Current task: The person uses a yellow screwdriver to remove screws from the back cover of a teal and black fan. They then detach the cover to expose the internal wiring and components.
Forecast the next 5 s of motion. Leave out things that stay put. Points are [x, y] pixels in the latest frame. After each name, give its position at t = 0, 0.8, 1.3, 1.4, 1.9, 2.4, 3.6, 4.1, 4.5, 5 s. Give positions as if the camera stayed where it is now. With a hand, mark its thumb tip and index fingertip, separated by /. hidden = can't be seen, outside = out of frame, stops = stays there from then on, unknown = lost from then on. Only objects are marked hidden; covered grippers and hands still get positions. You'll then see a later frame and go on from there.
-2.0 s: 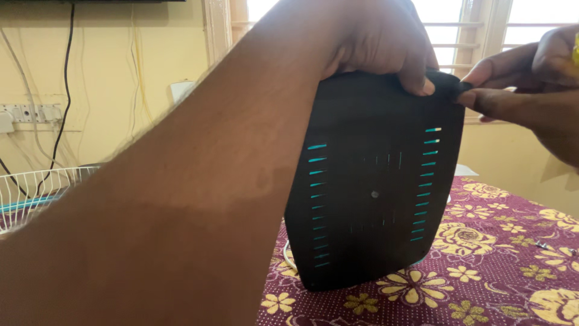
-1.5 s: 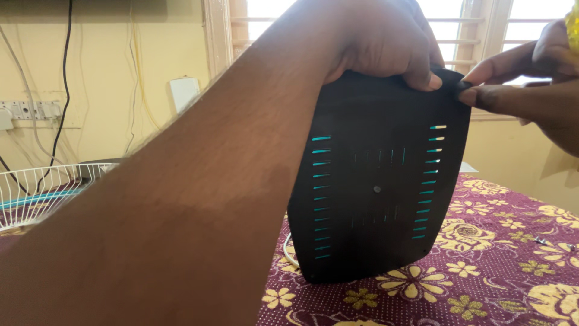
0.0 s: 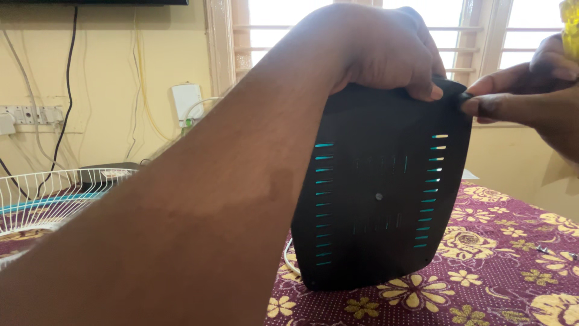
black vented base cover: [379, 186] [382, 188] [385, 180] [389, 180] [385, 153] [440, 136] [388, 162] [378, 179] [379, 187] [370, 185]
yellow screwdriver: [571, 32] hidden hidden hidden hidden [562, 68] [520, 13] [518, 24] [515, 55] [512, 51]
black rubber foot with screw: [464, 98] [468, 95] [480, 91] [483, 89] [476, 66] [481, 89] [439, 83] [431, 93] [434, 103] [427, 103]
left hand: [431, 96]/[446, 81] [442, 76]/[440, 62] [345, 141]/[314, 143] [359, 174]/[331, 156] [343, 170]/[315, 157] [409, 215]/[414, 131] [348, 192]/[323, 139] [332, 196]/[305, 159] [338, 196]/[313, 164] [329, 199]/[309, 167]
right hand: [480, 99]/[502, 84] [488, 103]/[537, 99] [483, 103]/[487, 77] [490, 100]/[490, 74] [486, 75]/[483, 60] [490, 94]/[476, 91] [454, 82]/[463, 69] [438, 97]/[452, 88] [444, 107]/[476, 105] [436, 105]/[456, 107]

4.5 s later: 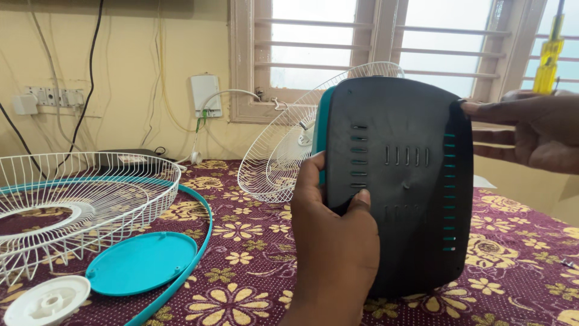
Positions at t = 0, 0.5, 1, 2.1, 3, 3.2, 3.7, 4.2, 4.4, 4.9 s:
black vented base cover: [402, 184] [394, 181] [395, 179] [418, 193] [568, 94] [516, 187] outside [536, 104] [483, 121] [394, 186]
yellow screwdriver: [548, 62] [548, 56] [546, 52] [572, 105] hidden hidden hidden hidden hidden [517, 206]
black rubber foot with screw: [460, 106] [455, 104] [454, 99] [486, 113] hidden hidden hidden hidden [516, 170] hidden
left hand: [367, 187]/[342, 156] [357, 190]/[337, 158] [358, 188]/[336, 155] [377, 196]/[356, 164] [528, 187]/[499, 158] [527, 190]/[499, 166] [549, 179]/[513, 159] [536, 165]/[494, 157] [464, 199]/[435, 166] [352, 180]/[322, 156]
right hand: [469, 110]/[503, 110] [463, 107]/[485, 110] [464, 102]/[493, 101] [504, 113]/[492, 114] [459, 223]/[472, 204] [445, 236]/[472, 219] [448, 218]/[473, 233] [498, 146]/[486, 156] [534, 166]/[522, 176] [495, 249]/[508, 246]

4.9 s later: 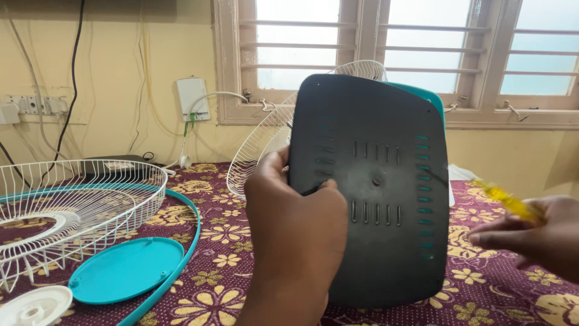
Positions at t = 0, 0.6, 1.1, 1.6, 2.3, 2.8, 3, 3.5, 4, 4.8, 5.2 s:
black vented base cover: [374, 184] [357, 186] [349, 173] [355, 164] [368, 169] [379, 177] [377, 177] [376, 176] [374, 177] [378, 179] [379, 177]
yellow screwdriver: [502, 198] [483, 236] [488, 256] [520, 226] [519, 224] [516, 229] [515, 237] [575, 148] [507, 190] [509, 214] [569, 129]
black rubber foot with screw: hidden hidden hidden [474, 264] [477, 266] [474, 262] [473, 261] [476, 167] [465, 238] [473, 263] [474, 162]
left hand: [331, 178]/[303, 156] [314, 193]/[296, 171] [307, 189]/[291, 164] [310, 173]/[290, 145] [328, 169]/[304, 149] [342, 177]/[317, 152] [339, 178]/[316, 154] [336, 182]/[305, 151] [334, 185]/[307, 165] [340, 180]/[308, 161] [341, 183]/[314, 160]
right hand: [482, 242]/[495, 238] [477, 264]/[486, 256] [490, 274]/[503, 264] [488, 260]/[500, 259] [490, 268]/[500, 258] [486, 271]/[484, 253] [486, 269]/[486, 255] [495, 165]/[505, 180] [473, 236]/[486, 230] [486, 260]/[500, 253] [490, 167]/[497, 175]

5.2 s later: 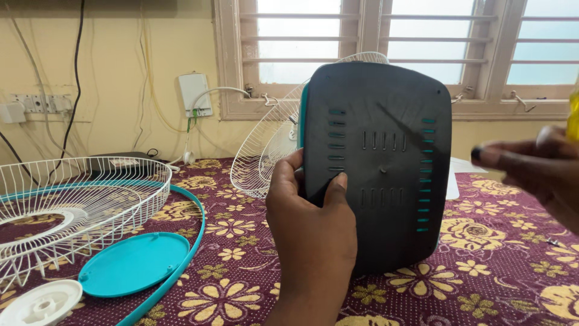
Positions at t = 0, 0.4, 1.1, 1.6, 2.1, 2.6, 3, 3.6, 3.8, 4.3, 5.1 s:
yellow screwdriver: [574, 118] [569, 61] [558, 49] [557, 48] [554, 46] [548, 47] [527, 35] [501, 41] [506, 48] [509, 56] [498, 52]
black rubber foot with screw: [477, 154] [462, 91] [446, 99] [445, 96] [445, 95] [444, 98] [439, 96] [432, 98] stops
left hand: [341, 176]/[314, 153] [341, 175]/[321, 154] [337, 174]/[312, 165] [340, 175]/[312, 166] [340, 176]/[316, 167] [342, 175]/[318, 165] [341, 178]/[318, 169] [342, 179]/[315, 168] [341, 177]/[314, 166] [341, 190]/[296, 165] [345, 185]/[288, 151]
right hand: [492, 159]/[500, 166] [479, 87]/[524, 107] [467, 106]/[510, 115] [466, 103]/[513, 107] [467, 98]/[511, 104] [467, 98]/[512, 100] [455, 98]/[494, 102] [448, 102]/[480, 100] [449, 103]/[476, 107] [447, 106]/[486, 105] [448, 106]/[461, 113]

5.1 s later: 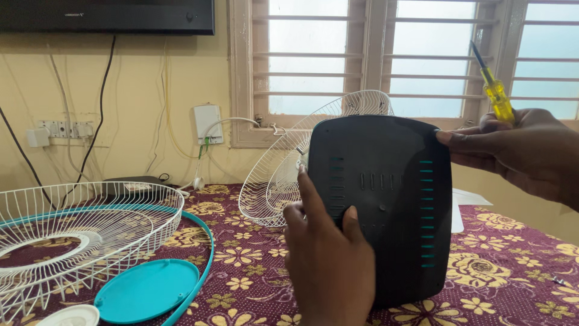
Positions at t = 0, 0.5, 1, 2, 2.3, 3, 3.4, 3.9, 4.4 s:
black vented base cover: [383, 208] [371, 205] stops
yellow screwdriver: [495, 93] [495, 100] [499, 97] [524, 118] [512, 122] [510, 117] [506, 116] [502, 117] [491, 104]
left hand: [351, 215]/[297, 180] [431, 158]/[405, 111] [435, 138]/[433, 129] [429, 136]/[432, 142] [432, 135]/[430, 141] [433, 137]/[428, 136] [436, 137]/[428, 133] stops
right hand: [449, 141]/[462, 147] [447, 136]/[454, 144] [457, 135]/[453, 142] [537, 99]/[538, 115] [525, 105]/[525, 112] [520, 102]/[524, 109] [521, 104]/[525, 105] [519, 102]/[526, 105] [531, 66]/[516, 89]

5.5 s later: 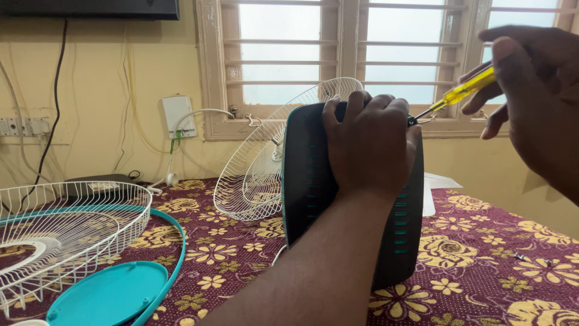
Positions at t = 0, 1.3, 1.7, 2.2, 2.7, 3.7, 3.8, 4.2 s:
yellow screwdriver: [464, 90] [473, 108] [464, 102] [466, 98] [467, 99] [465, 106] stops
right hand: [503, 47]/[485, 39] [519, 67]/[472, 93] [487, 76]/[513, 73] [479, 77]/[510, 61] [506, 84]/[508, 67] [489, 89]/[488, 87] [498, 85]/[489, 78] [480, 90]/[486, 75]

